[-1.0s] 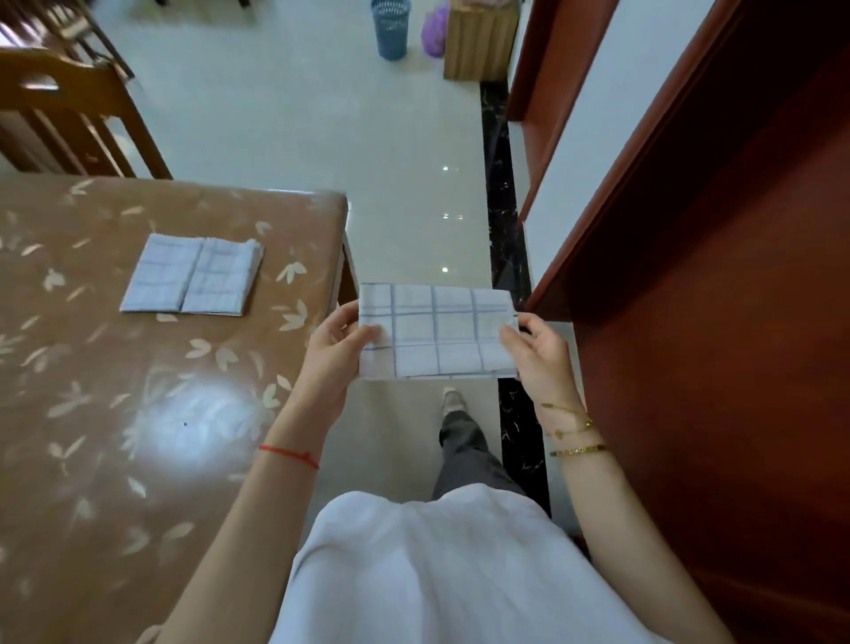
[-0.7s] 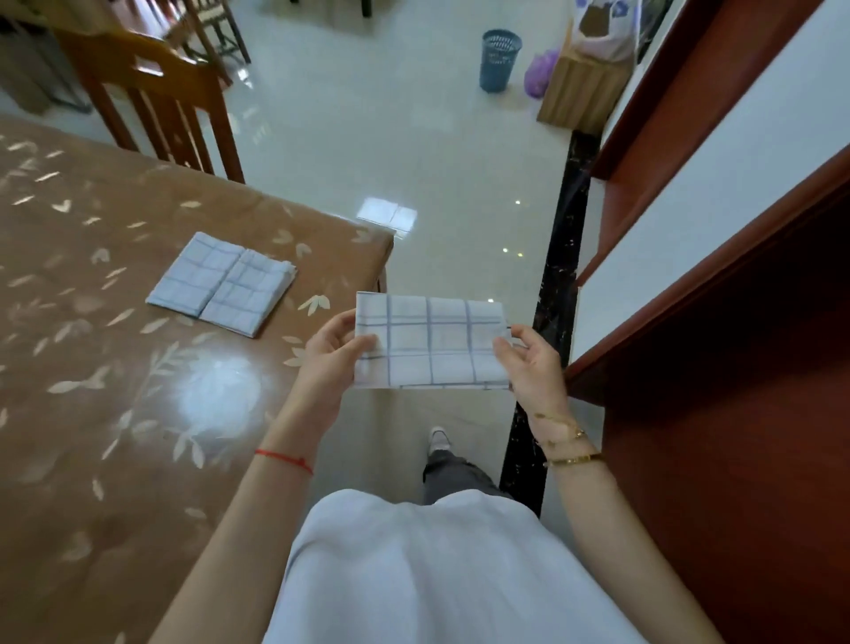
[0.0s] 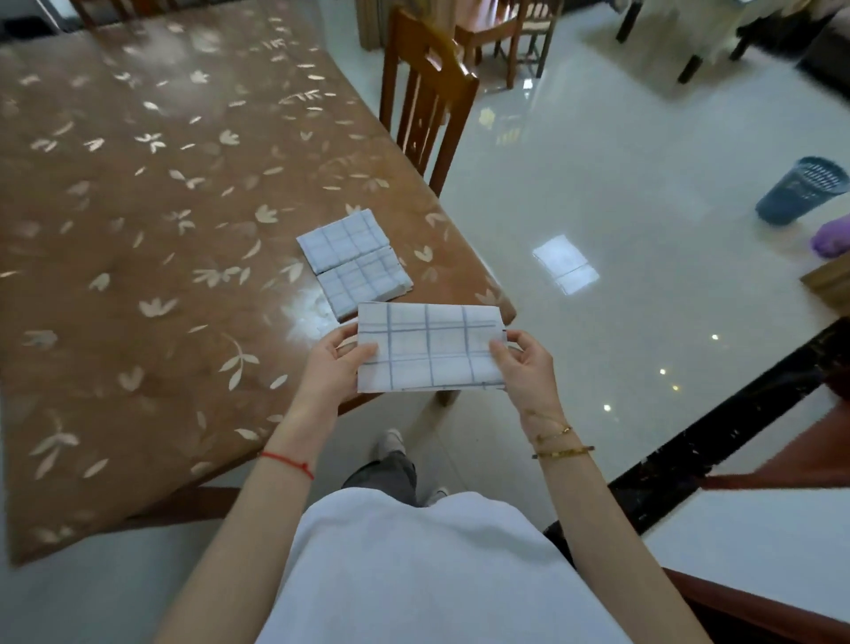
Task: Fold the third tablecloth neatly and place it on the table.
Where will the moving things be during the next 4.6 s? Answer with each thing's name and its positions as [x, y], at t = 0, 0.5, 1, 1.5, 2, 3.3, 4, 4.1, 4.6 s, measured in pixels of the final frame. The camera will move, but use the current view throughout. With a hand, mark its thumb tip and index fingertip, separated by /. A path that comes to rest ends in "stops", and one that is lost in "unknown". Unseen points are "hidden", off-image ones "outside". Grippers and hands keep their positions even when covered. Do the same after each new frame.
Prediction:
folded white checked tablecloth: [430, 348] [394, 329] [388, 330] [394, 326] stops
left hand: [375, 347]/[369, 326] [346, 340]/[339, 329] [350, 343]/[341, 339] [352, 340]/[345, 335] [314, 284]/[298, 280] [326, 294]/[316, 282] [330, 325]/[323, 319] [337, 326]/[330, 322] [337, 324]/[327, 322]
right hand: [493, 341]/[491, 342] [440, 304]/[440, 310] [428, 303]/[425, 307] [430, 304]/[433, 305] [407, 235]/[406, 235] [399, 251]/[391, 255] [434, 277]/[429, 284] [433, 282]/[429, 287] [432, 278]/[425, 280]

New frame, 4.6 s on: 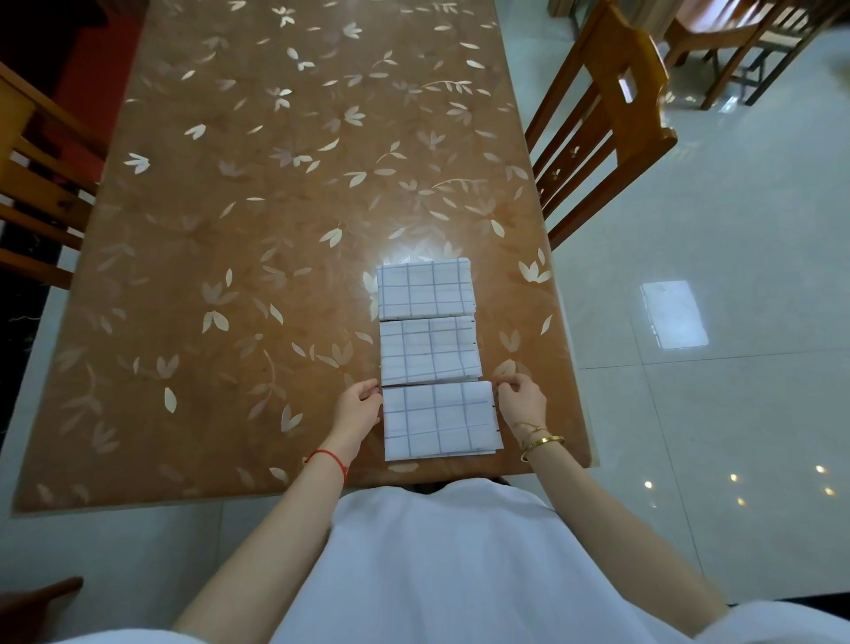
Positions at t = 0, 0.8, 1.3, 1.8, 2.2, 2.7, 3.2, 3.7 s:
left hand: [379, 397]/[372, 381] [379, 341]/[369, 323] [385, 323]/[382, 301] [382, 354]/[380, 333] [376, 355]/[372, 336] [373, 397]/[381, 389] [381, 391]/[377, 385] [376, 388]/[378, 372]
right hand: [507, 386]/[499, 379] [491, 326]/[488, 313] [475, 308]/[475, 297] [495, 345]/[483, 338] [505, 344]/[492, 340] [506, 379]/[491, 378] [502, 376]/[495, 372] [524, 373]/[515, 368]

